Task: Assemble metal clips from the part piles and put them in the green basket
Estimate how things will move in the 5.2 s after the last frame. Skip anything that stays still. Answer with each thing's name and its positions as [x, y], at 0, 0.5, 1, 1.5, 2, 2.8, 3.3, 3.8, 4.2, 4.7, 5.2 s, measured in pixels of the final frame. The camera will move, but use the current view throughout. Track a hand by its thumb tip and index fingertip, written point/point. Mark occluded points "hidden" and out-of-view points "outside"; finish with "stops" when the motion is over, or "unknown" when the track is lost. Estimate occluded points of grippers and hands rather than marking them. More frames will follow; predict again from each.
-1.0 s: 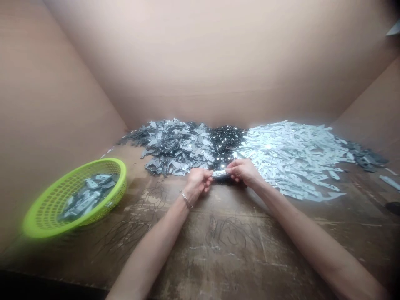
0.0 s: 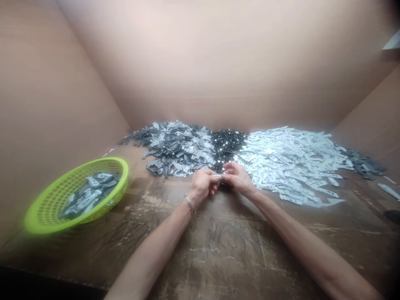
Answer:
small dark pliers: hidden hidden hidden [240, 152] [239, 155] [248, 154] [248, 188] [244, 188] [241, 188] [239, 188] [237, 187]
left hand: [222, 177]/[219, 179] [222, 178]/[218, 180] [223, 177]/[218, 179] [217, 175]/[213, 177] [214, 174]/[212, 176] [216, 177]/[212, 178] [214, 176]/[209, 177] [215, 177]/[209, 179] stops
right hand: [224, 176]/[224, 169] [225, 176]/[227, 168] [225, 172]/[225, 166] [239, 156]/[241, 154] [242, 154]/[243, 155] [250, 161]/[246, 165] [247, 185]/[248, 188] [243, 193]/[244, 194] [242, 194]/[237, 190] [239, 197]/[242, 202] [238, 193]/[240, 196]

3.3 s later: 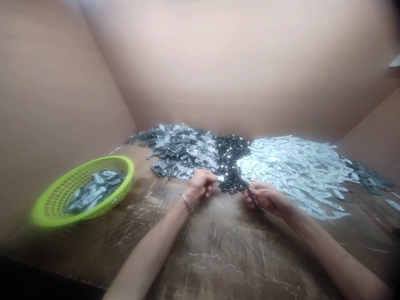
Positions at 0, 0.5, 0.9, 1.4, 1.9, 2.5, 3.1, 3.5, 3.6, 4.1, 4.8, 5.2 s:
metal clip body: [219, 178] [220, 180] [221, 182] [220, 184] [220, 183] [211, 171] [204, 167] hidden hidden hidden hidden hidden
small dark pliers: [251, 194] [247, 194] [244, 194] [242, 194] [240, 193] [244, 158] [239, 155] [240, 155] [240, 155] hidden hidden hidden
left hand: [217, 180]/[213, 181] [218, 181]/[212, 182] [219, 183]/[214, 183] [219, 184]/[214, 185] [219, 183]/[215, 184] [209, 167]/[209, 175] [204, 161]/[205, 166] [95, 169]/[88, 169] [93, 175]/[86, 177] [192, 166]/[190, 170] [224, 172]/[222, 174] [218, 179]/[215, 180]
right hand: [251, 191]/[251, 194] [246, 200]/[247, 200] [245, 200]/[240, 196] [242, 203]/[244, 209] [242, 199]/[243, 202] [239, 159]/[245, 161] [236, 159]/[244, 160] [237, 158]/[244, 160] [238, 158]/[244, 160] [213, 162]/[215, 163] [224, 168]/[232, 170] [238, 179]/[237, 179]

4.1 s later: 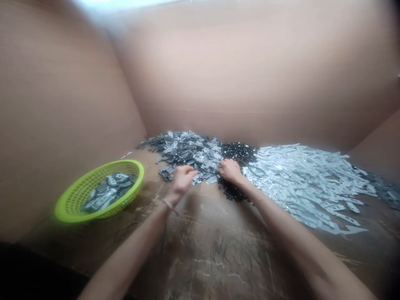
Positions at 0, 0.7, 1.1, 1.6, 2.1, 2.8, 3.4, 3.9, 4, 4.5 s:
metal clip body: hidden [231, 177] [228, 182] [230, 188] [229, 188] [230, 189] [233, 195] [228, 196] stops
left hand: [198, 172]/[197, 176] [229, 178]/[228, 181] [224, 186]/[221, 186] [226, 190]/[223, 191] [225, 191]/[222, 192] [227, 191]/[224, 193] [231, 196]/[228, 197] stops
right hand: [219, 169]/[221, 169] [230, 174]/[237, 177] [244, 186]/[243, 186] [246, 188]/[245, 189] [250, 188]/[245, 190] [257, 186]/[251, 191] [242, 190]/[240, 192] [232, 197]/[231, 197] stops

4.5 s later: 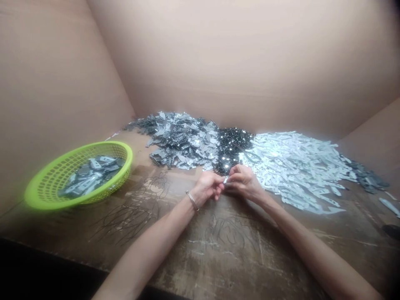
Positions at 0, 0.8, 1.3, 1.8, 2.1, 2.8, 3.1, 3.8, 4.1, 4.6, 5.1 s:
right hand: [228, 183]/[227, 184] [240, 174]/[240, 176] [237, 177]/[238, 178] [238, 173]/[237, 173] [233, 177]/[233, 177] [238, 176]/[236, 173] [260, 168]/[258, 168] [267, 172]/[264, 172] [263, 174]/[269, 178] [268, 176]/[265, 179] [264, 162]/[262, 163]

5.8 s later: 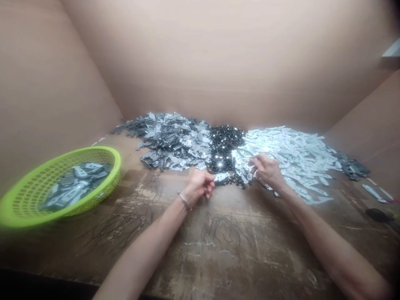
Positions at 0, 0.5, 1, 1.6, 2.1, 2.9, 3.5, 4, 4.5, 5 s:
metal clip body: [220, 177] [220, 179] [220, 179] [220, 180] [220, 180] [222, 180] [224, 180] [220, 177] [216, 167] [186, 152]
flat silver lever strip: [249, 168] [230, 172] [226, 176] [225, 177] [224, 178] [225, 178] hidden hidden hidden hidden
left hand: [216, 177]/[213, 179] [216, 178]/[212, 179] [215, 178]/[213, 179] [216, 179]/[213, 179] [216, 178]/[213, 179] [221, 178]/[216, 179] [226, 182]/[222, 183] [223, 177]/[221, 182] [214, 170]/[213, 172] [186, 150]/[189, 152]
right hand: [252, 160]/[249, 161] [237, 171]/[235, 168] [231, 175]/[230, 173] [229, 176]/[230, 175] [229, 175]/[231, 175] [230, 176]/[231, 171] [229, 178]/[232, 173] [241, 154]/[242, 151] [236, 148]/[237, 150] [239, 148]/[241, 149]

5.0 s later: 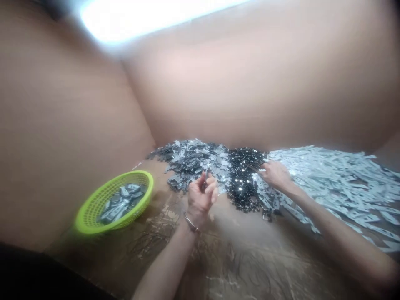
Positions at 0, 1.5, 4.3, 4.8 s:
metal clip body: [206, 177] [227, 195] [137, 181] [135, 186]
small dark pliers: [262, 167] [254, 207] hidden hidden
left hand: [207, 174]/[209, 176] [225, 197]/[221, 200] [137, 186]/[141, 184] [134, 188]/[139, 188]
right hand: [260, 171]/[263, 172] [257, 209]/[261, 213] unknown

